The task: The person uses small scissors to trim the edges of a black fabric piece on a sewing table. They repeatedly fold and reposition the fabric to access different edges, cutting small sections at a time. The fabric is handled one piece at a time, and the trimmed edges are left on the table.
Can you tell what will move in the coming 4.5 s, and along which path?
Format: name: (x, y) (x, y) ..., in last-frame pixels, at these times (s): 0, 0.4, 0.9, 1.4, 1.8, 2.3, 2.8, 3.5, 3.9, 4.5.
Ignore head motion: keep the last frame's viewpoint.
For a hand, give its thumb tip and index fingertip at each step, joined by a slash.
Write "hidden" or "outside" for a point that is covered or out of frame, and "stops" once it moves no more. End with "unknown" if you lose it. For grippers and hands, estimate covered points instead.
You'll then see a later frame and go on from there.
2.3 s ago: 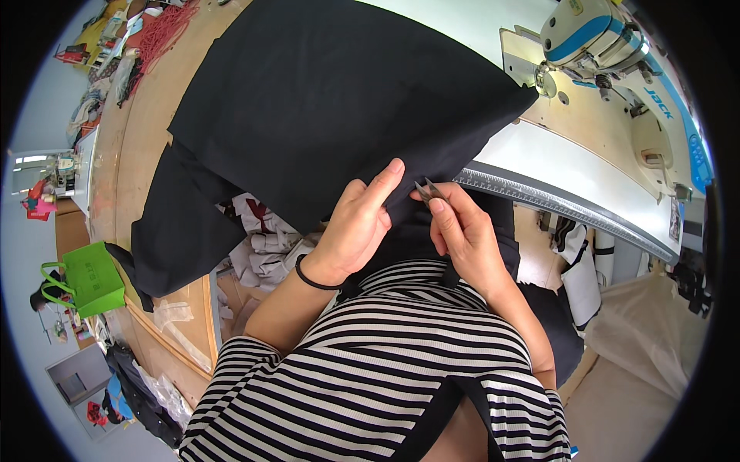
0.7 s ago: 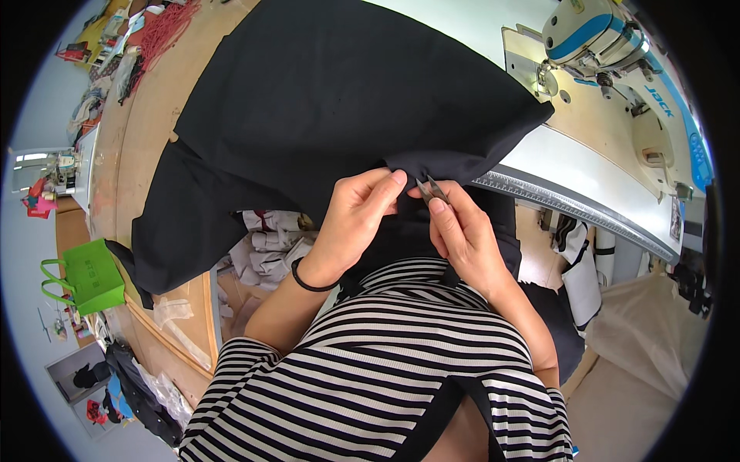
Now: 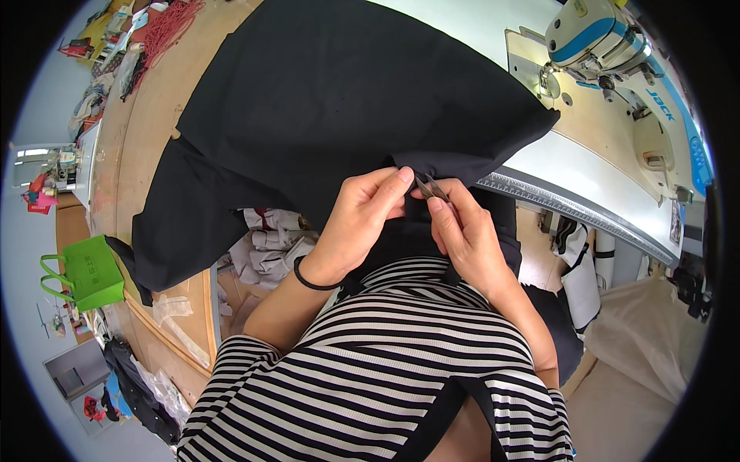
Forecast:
small metal thread snips: (431, 189) (457, 184) (489, 178) (497, 182) (476, 182) (478, 188) (540, 175) (457, 203) (457, 202) (485, 195)
large black fabric piece: (350, 102) (352, 104) (356, 105) (358, 102) (361, 106) (364, 107) (370, 106) (375, 111) stops
left hand: (403, 168)/(415, 198) (414, 180)/(411, 210) (406, 176)/(415, 201) (405, 169)/(416, 194) (412, 176)/(410, 208) (429, 187)/(422, 214) (414, 181)/(416, 208) (419, 184)/(414, 211) (419, 184)/(416, 212) (432, 187)/(425, 220)
right hand: (431, 203)/(422, 196) (436, 231)/(441, 217) (460, 182)/(476, 152) (442, 203)/(471, 174) (448, 177)/(464, 182) (465, 181)/(475, 179) (520, 171)/(524, 167) (462, 213)/(452, 204) (461, 212)/(451, 204) (455, 198)/(472, 199)

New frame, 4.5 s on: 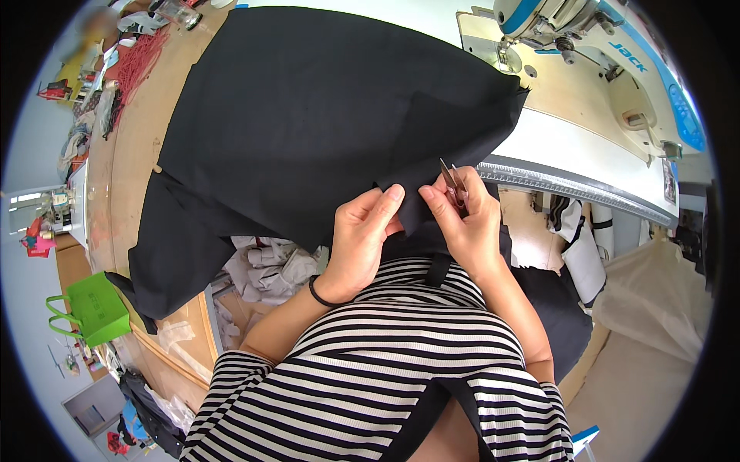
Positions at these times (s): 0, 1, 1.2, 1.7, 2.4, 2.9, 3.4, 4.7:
small metal thread snips: (453, 185) (482, 169) (461, 177) (402, 179) (413, 178) (516, 79) (515, 87) (496, 156)
large black fabric piece: (326, 121) (335, 106) (321, 102) (251, 114) (245, 114) (319, 83) (328, 85) (359, 108)
left hand: (396, 185)/(393, 219) (492, 109)/(477, 97) (466, 120)/(445, 118) (281, 37)/(302, 48) (221, 49)/(233, 71) (348, 115)/(380, 121) (407, 102)/(436, 111) (457, 129)/(463, 119)
right hand: (422, 193)/(440, 191) (473, 174)/(482, 151) (450, 183)/(466, 148) (382, 200)/(393, 190) (394, 184)/(406, 177) (503, 91)/(508, 86) (502, 93)/(507, 88) (497, 163)/(474, 160)

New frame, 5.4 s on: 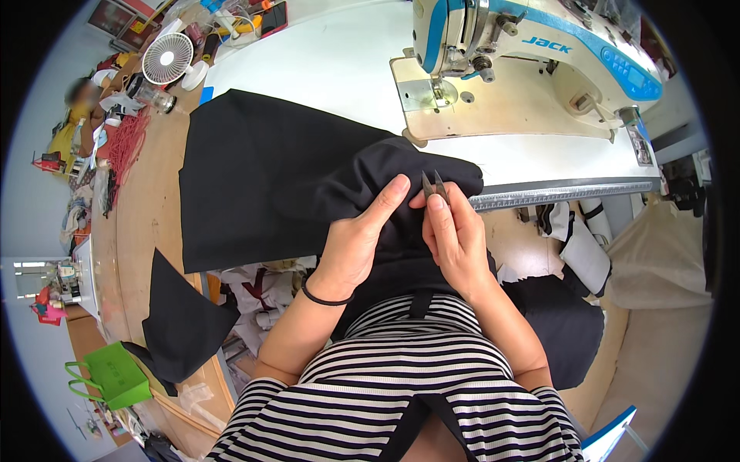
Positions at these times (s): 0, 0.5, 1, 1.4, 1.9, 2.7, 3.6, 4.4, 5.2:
small metal thread snips: (434, 189) (439, 196) (438, 195) (448, 194) (435, 200) (478, 176) (431, 197) (470, 185) (442, 199)
left hand: (396, 188)/(405, 173) (384, 188)/(394, 175) (382, 192)/(392, 179) (384, 193)/(394, 180) (383, 194)/(393, 184) (387, 206)/(396, 188) (386, 191)/(395, 176) (381, 226)/(382, 167) (389, 194)/(395, 175)
right hand: (434, 196)/(420, 205) (443, 205)/(424, 210) (440, 204)/(419, 204) (450, 202)/(428, 205) (435, 209)/(418, 211) (449, 187)/(462, 183) (433, 206)/(420, 199) (467, 191)/(446, 191) (446, 207)/(429, 204)

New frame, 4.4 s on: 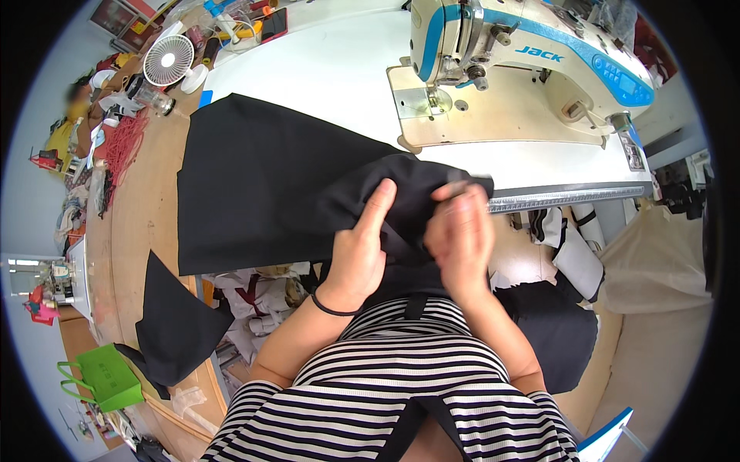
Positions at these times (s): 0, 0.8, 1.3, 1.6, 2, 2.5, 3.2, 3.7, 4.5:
small metal thread snips: (462, 189) (436, 203) (516, 189) (475, 195) (538, 181) (496, 180) (452, 201) (466, 203) (485, 194)
large black fabric piece: (303, 187) (305, 191) (307, 189) (310, 191) (309, 191) (309, 192) (314, 193) stops
left hand: (376, 231)/(377, 173) (384, 199)/(390, 181) (391, 222)/(386, 184) (394, 207)/(399, 191) (402, 219)/(395, 184) (384, 196)/(395, 187) (388, 199)/(396, 187) (396, 209)/(402, 190) (394, 208)/(402, 192)
right hand: (460, 196)/(440, 196) (439, 211)/(423, 208) (523, 193)/(500, 182) (430, 212)/(457, 193) (504, 179)/(510, 186) (472, 182)/(478, 183) (454, 207)/(439, 204) (481, 205)/(455, 204) (449, 191)/(465, 192)

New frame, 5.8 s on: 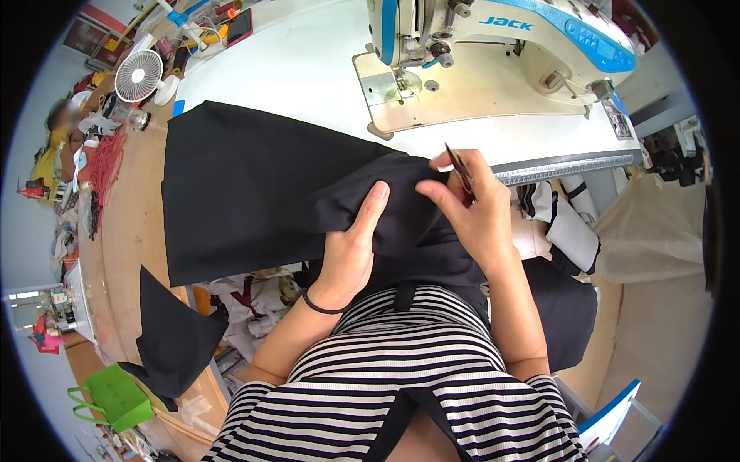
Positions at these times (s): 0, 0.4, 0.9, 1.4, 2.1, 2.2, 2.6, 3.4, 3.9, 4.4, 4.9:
small metal thread snips: (460, 171) (544, 136) (417, 200) (417, 200) (437, 198) (433, 196) (429, 197) (429, 195) (497, 178) (426, 199) (443, 194)
left hand: (379, 193)/(386, 178) (377, 191)/(384, 178) (379, 192)/(387, 179) (384, 193)/(394, 186) (383, 191)/(391, 183) (383, 191)/(389, 179) (381, 192)/(388, 180) (384, 194)/(392, 183) (374, 200)/(381, 189) (377, 196)/(384, 184) (380, 212)/(382, 187)
right hand: (423, 188)/(444, 166) (534, 140)/(535, 142) (419, 208)/(406, 207) (419, 206)/(407, 209) (443, 195)/(418, 204) (431, 205)/(417, 202) (431, 205)/(414, 202) (433, 201)/(414, 203) (505, 183)/(472, 183) (431, 207)/(414, 204) (445, 199)/(426, 201)

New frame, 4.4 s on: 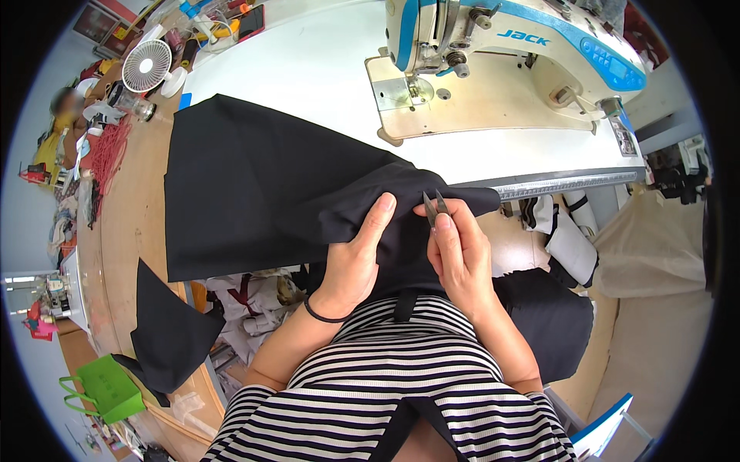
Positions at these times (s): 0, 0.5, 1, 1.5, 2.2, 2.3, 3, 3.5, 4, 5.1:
small metal thread snips: (435, 209) (451, 205) (435, 210) (435, 209) (455, 202) (452, 201) (437, 213) (441, 210) (466, 197) (483, 199)
left hand: (386, 204)/(393, 192) (388, 219)/(391, 194) (388, 207)/(395, 193) (384, 208)/(391, 190) (394, 207)/(399, 200) (394, 207)/(400, 200) (398, 204)/(407, 196) (399, 205)/(408, 201) (400, 202)/(408, 201) (401, 209)/(407, 205)
right hand: (439, 217)/(421, 214) (453, 210)/(434, 211) (440, 217)/(426, 216) (440, 216)/(424, 217) (427, 207)/(445, 198) (427, 206)/(444, 198) (442, 221)/(427, 217) (444, 218)/(428, 215) (477, 200)/(449, 201) (457, 211)/(462, 194)

